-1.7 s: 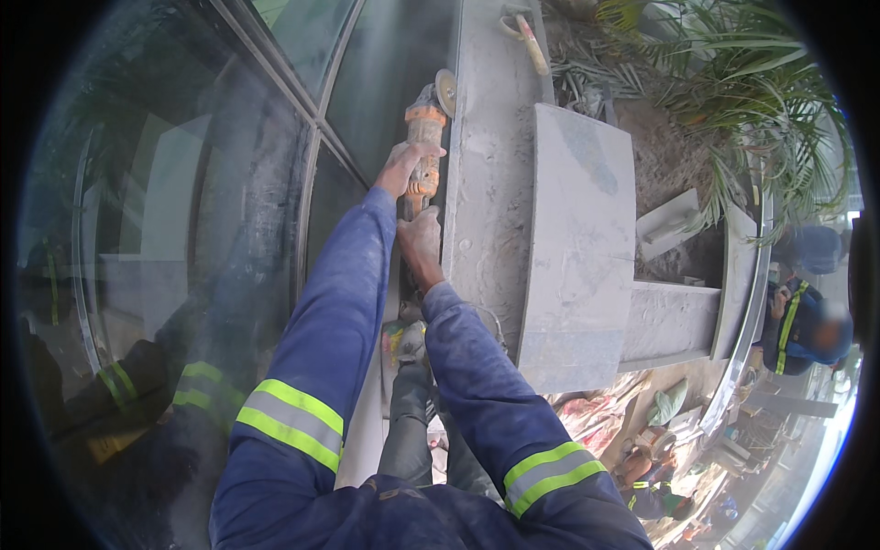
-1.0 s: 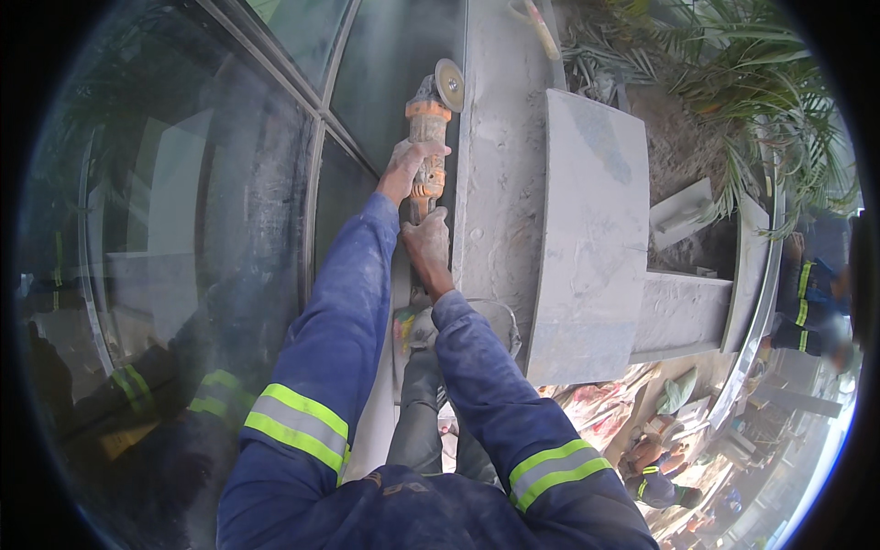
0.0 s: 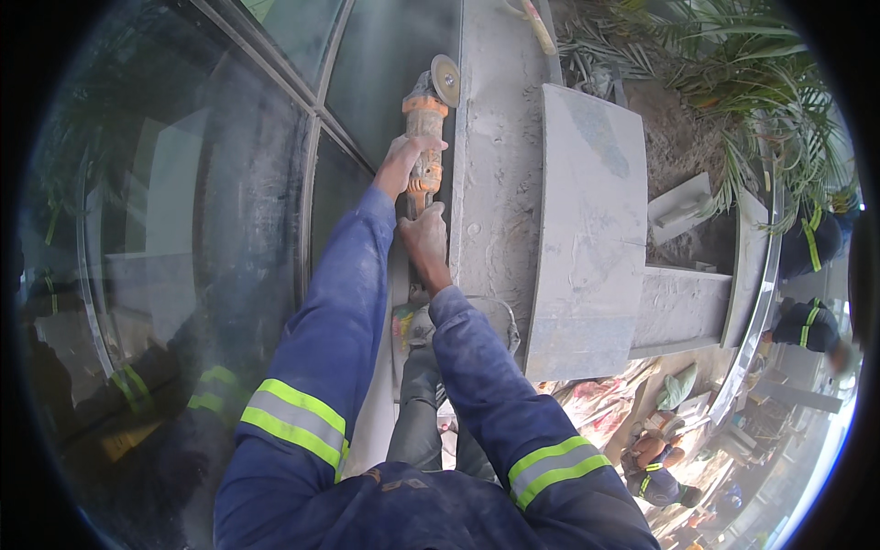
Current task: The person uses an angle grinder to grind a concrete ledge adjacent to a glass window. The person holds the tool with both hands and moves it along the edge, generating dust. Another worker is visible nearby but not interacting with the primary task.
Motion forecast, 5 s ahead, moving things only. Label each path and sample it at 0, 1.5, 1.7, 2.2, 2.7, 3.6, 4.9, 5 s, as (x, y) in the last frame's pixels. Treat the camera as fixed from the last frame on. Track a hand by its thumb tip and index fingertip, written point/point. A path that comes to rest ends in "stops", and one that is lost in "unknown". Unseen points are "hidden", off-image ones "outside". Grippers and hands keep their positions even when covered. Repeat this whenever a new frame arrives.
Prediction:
right hand: (405, 221)/(428, 214) (402, 229)/(426, 222) (403, 225)/(425, 222) (396, 213)/(413, 228) (393, 225)/(412, 240) stops

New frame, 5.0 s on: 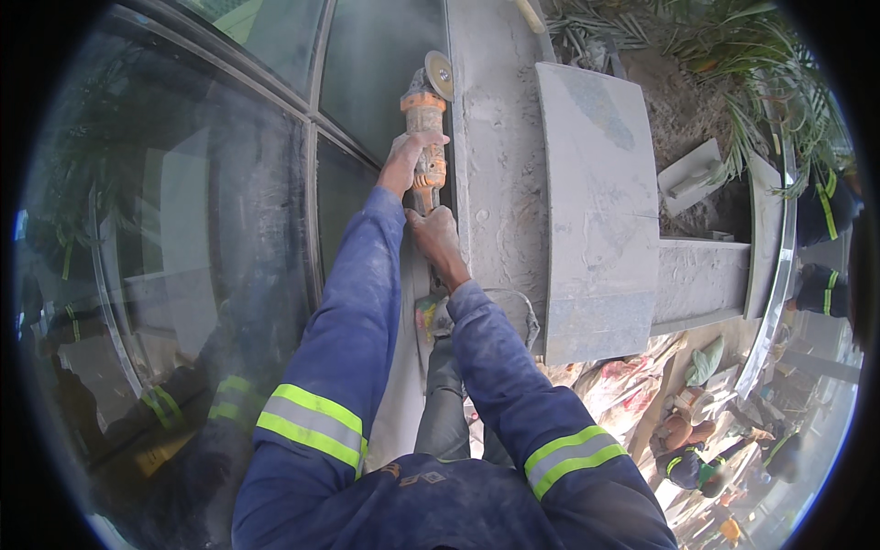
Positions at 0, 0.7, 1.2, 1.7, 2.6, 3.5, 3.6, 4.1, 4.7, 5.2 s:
left hand: (441, 137)/(438, 138) (439, 145)/(438, 147) (440, 143)/(437, 145) (440, 143)/(439, 146) (436, 151)/(438, 154) (440, 153)/(436, 153) (439, 150)/(438, 150) (440, 153)/(435, 153) (437, 155)/(433, 155) (442, 143)/(438, 144)
right hand: (404, 214)/(421, 227) (403, 224)/(424, 232) (403, 221)/(423, 230) (404, 223)/(423, 232) (402, 231)/(422, 240) (402, 230)/(422, 239) (403, 226)/(422, 237) (402, 232)/(419, 242) (400, 233)/(420, 244) (404, 221)/(419, 232)

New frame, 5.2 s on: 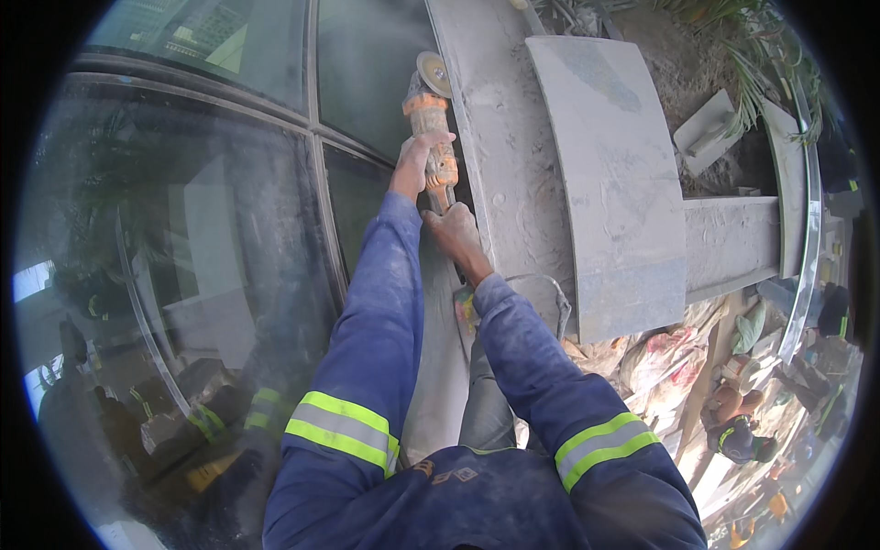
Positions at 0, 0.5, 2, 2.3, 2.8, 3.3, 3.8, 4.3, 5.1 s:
orange angle grinder: (432, 132) (429, 144) (432, 137) (428, 147) stops
left hand: (448, 135)/(445, 136) (447, 147)/(444, 148) (450, 140)/(445, 141) (447, 151)/(444, 152) (450, 143)/(447, 143) (448, 154)/(445, 155) (449, 144)/(447, 144) (445, 155)/(444, 156) (451, 150)/(447, 150)
right hand: (424, 216)/(441, 225) (424, 229)/(444, 235) (425, 221)/(443, 231) (424, 233)/(444, 240) (426, 224)/(445, 231) (424, 236)/(445, 241) (426, 225)/(444, 233) (423, 238)/(444, 243) (426, 232)/(445, 238)

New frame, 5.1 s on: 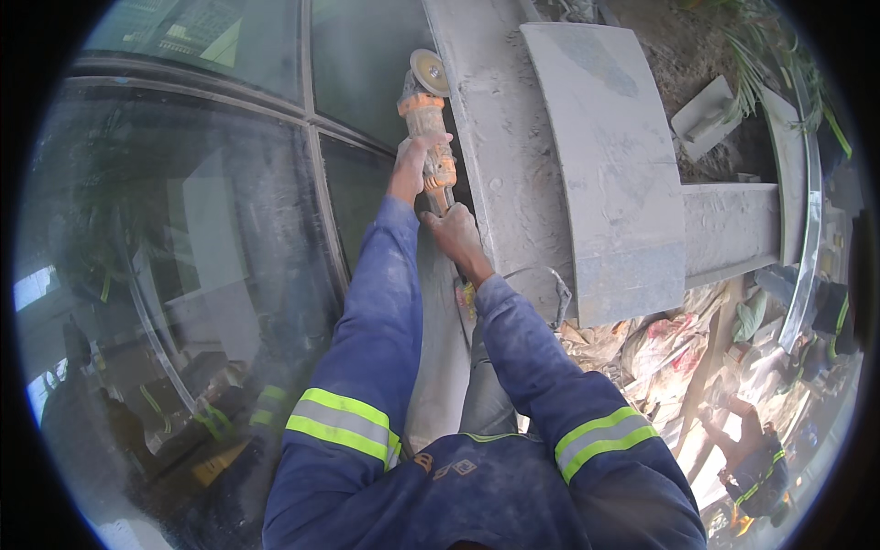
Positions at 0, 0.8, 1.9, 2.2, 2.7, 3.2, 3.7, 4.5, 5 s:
left hand: (448, 136)/(444, 136) (444, 144)/(442, 143) (448, 135)/(445, 136) (446, 132)/(443, 132) (444, 149)/(442, 149) (445, 154)/(441, 153) (447, 140)/(445, 141) (444, 151)/(443, 152) (449, 139)/(446, 141)
right hand: (424, 217)/(443, 223) (423, 224)/(445, 229) (426, 216)/(442, 226) (424, 214)/(441, 225) (423, 230)/(445, 233) (425, 235)/(447, 237) (425, 222)/(443, 229) (424, 233)/(447, 235) (426, 222)/(443, 227)

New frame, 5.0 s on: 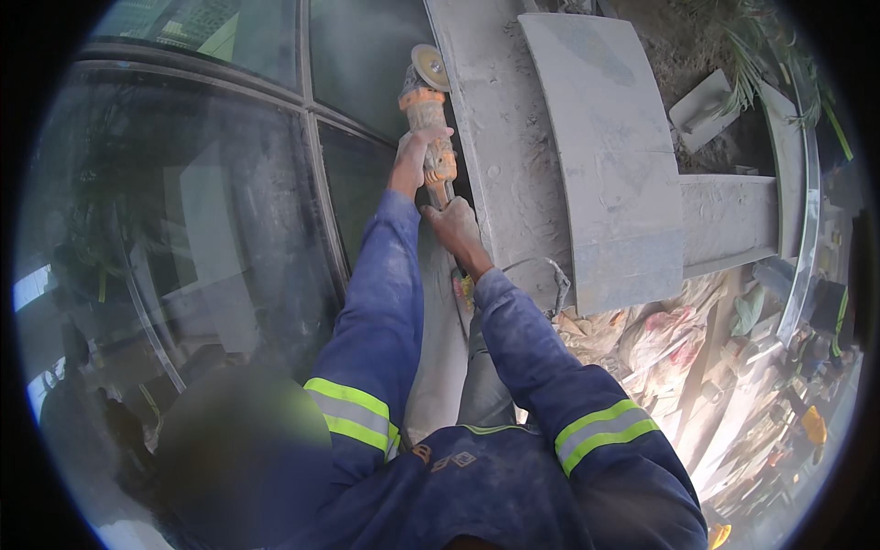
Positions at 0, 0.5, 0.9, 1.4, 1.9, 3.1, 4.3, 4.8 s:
orange angle grinder: (429, 126) (428, 137) (430, 129) (428, 131) (427, 139) (428, 140) (431, 136) (431, 145)
left hand: (447, 129)/(444, 132) (446, 139)/(443, 140) (447, 134)/(444, 135) (448, 136)/(444, 137) (445, 143)/(443, 143) (447, 144)/(443, 144) (449, 138)/(447, 138) (449, 149)/(447, 148)
right hand: (425, 212)/(442, 218) (425, 222)/(444, 225) (424, 216)/(442, 221) (425, 218)/(442, 223) (425, 224)/(446, 226) (425, 225)/(446, 229) (428, 219)/(446, 229) (434, 228)/(447, 237)

